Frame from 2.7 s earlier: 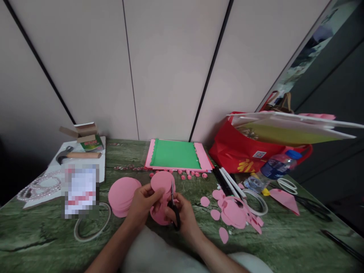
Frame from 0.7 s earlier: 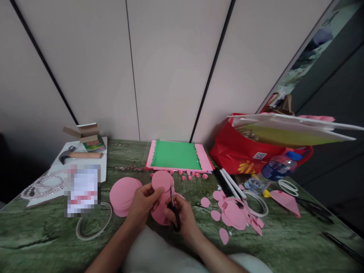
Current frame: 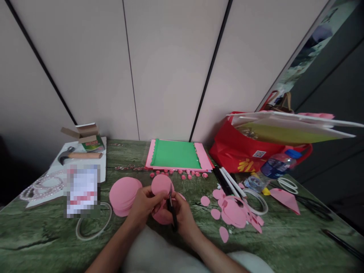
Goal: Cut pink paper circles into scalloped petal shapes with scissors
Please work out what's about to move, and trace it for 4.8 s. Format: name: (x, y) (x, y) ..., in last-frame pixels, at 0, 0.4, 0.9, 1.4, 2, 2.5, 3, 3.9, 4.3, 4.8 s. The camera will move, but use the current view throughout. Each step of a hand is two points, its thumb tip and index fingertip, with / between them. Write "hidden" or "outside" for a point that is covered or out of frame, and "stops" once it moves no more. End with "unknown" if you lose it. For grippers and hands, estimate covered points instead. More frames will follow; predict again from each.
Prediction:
left hand: (169, 192)/(161, 203) (168, 191)/(161, 200) (167, 190)/(159, 199) (166, 189)/(161, 195) (168, 192)/(161, 202) (168, 191)/(161, 201) (167, 190)/(160, 199) (167, 190)/(160, 200) (167, 190)/(159, 197) (165, 189)/(160, 196)

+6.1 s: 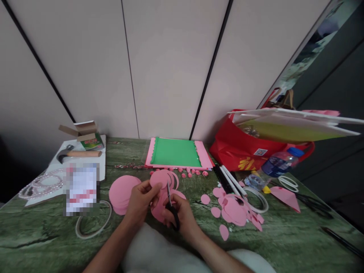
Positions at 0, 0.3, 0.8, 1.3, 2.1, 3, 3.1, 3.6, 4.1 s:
left hand: (164, 185)/(158, 193) (165, 189)/(156, 197) (165, 186)/(156, 195) (163, 185)/(156, 193) (166, 189)/(158, 197) (165, 188)/(160, 195) (165, 187)/(160, 194) (167, 187)/(163, 196) (169, 192)/(163, 201)

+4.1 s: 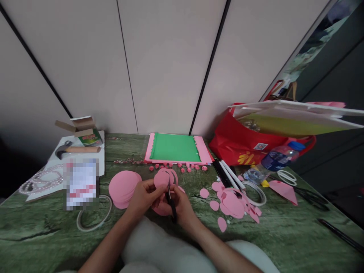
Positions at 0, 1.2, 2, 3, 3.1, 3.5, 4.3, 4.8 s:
left hand: (167, 186)/(162, 196) (164, 182)/(157, 191) (164, 182)/(159, 195) (163, 182)/(157, 195) (162, 181)/(157, 194) (158, 177)/(155, 189) (166, 185)/(160, 198) (164, 183)/(158, 196)

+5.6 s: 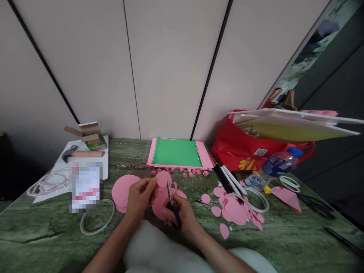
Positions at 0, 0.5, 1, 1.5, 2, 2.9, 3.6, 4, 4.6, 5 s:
black-handled scissors: (171, 206) (170, 207) (172, 206) (171, 205) (172, 205) (171, 205) (184, 192) (191, 186) (183, 187) (182, 190)
pink paper circle cut into a spiral: (163, 180) (163, 183) (166, 185) (166, 184) (166, 183) (167, 186) (168, 197) stops
left hand: (158, 180)/(158, 191) (167, 186)/(162, 201) (168, 189)/(164, 204) (168, 188)/(165, 202) (164, 185)/(159, 199) (165, 187)/(161, 199) (169, 188)/(165, 200) (160, 184)/(159, 190) (137, 189)/(135, 186) (167, 198)/(161, 203)

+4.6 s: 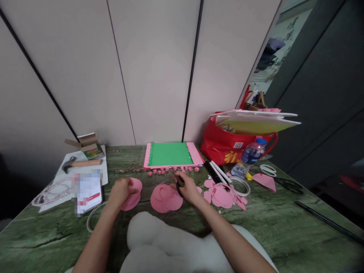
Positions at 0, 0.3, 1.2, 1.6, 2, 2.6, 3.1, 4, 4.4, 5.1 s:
pink paper circle cut into a spiral: (164, 196) (163, 194) (166, 186) (165, 196) stops
left hand: (137, 189)/(135, 187) (163, 192)/(159, 197) (158, 180)/(157, 187) (160, 188)/(155, 192) (163, 196)/(160, 200) (157, 191)/(165, 196) (135, 186)/(135, 182) (133, 191)/(130, 186) (134, 192)/(129, 189) (132, 192)/(129, 189)
right hand: (175, 185)/(173, 178) (171, 187)/(174, 183) (176, 176)/(172, 182) (175, 179)/(177, 182) (174, 179)/(178, 179) (171, 192)/(175, 184) (177, 190)/(176, 183) (176, 191)/(173, 185) (172, 194)/(170, 184) (174, 189)/(178, 185)

